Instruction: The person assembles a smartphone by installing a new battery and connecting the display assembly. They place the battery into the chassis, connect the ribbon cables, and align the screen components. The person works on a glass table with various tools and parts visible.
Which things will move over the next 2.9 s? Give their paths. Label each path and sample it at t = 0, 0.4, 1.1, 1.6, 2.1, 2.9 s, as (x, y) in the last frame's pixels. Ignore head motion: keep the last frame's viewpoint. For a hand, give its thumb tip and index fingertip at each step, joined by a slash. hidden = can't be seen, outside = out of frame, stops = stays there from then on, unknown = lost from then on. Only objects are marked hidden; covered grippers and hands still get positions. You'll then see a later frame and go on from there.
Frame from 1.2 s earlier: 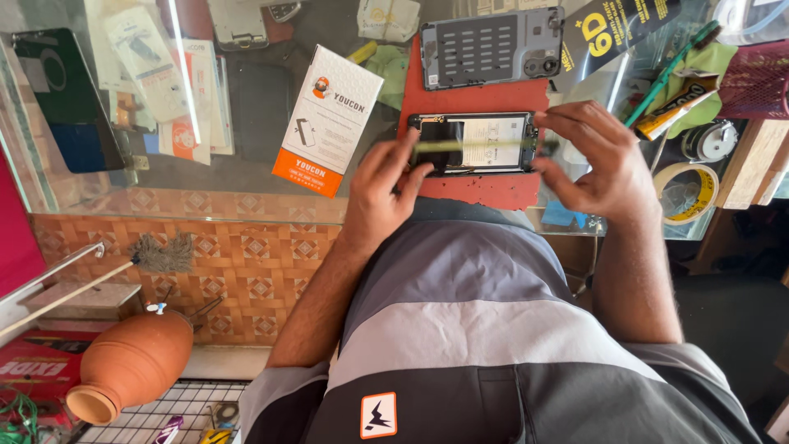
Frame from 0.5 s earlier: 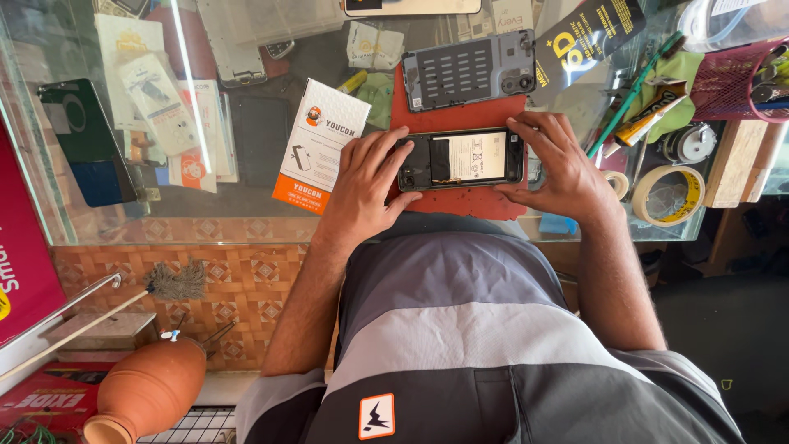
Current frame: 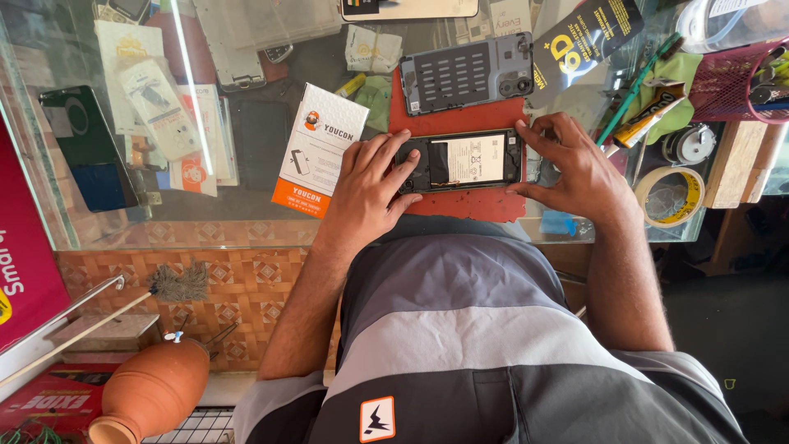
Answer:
left hand: (419, 201)/(415, 157) (425, 199)/(414, 156) (424, 200)/(415, 155) (421, 201)/(413, 156) (424, 196)/(415, 152) (444, 181)/(424, 144)
right hand: (514, 194)/(517, 123) (512, 192)/(517, 125) (511, 185)/(514, 124) (509, 188)/(518, 122) (487, 192)/(518, 121) (494, 166)/(491, 145)

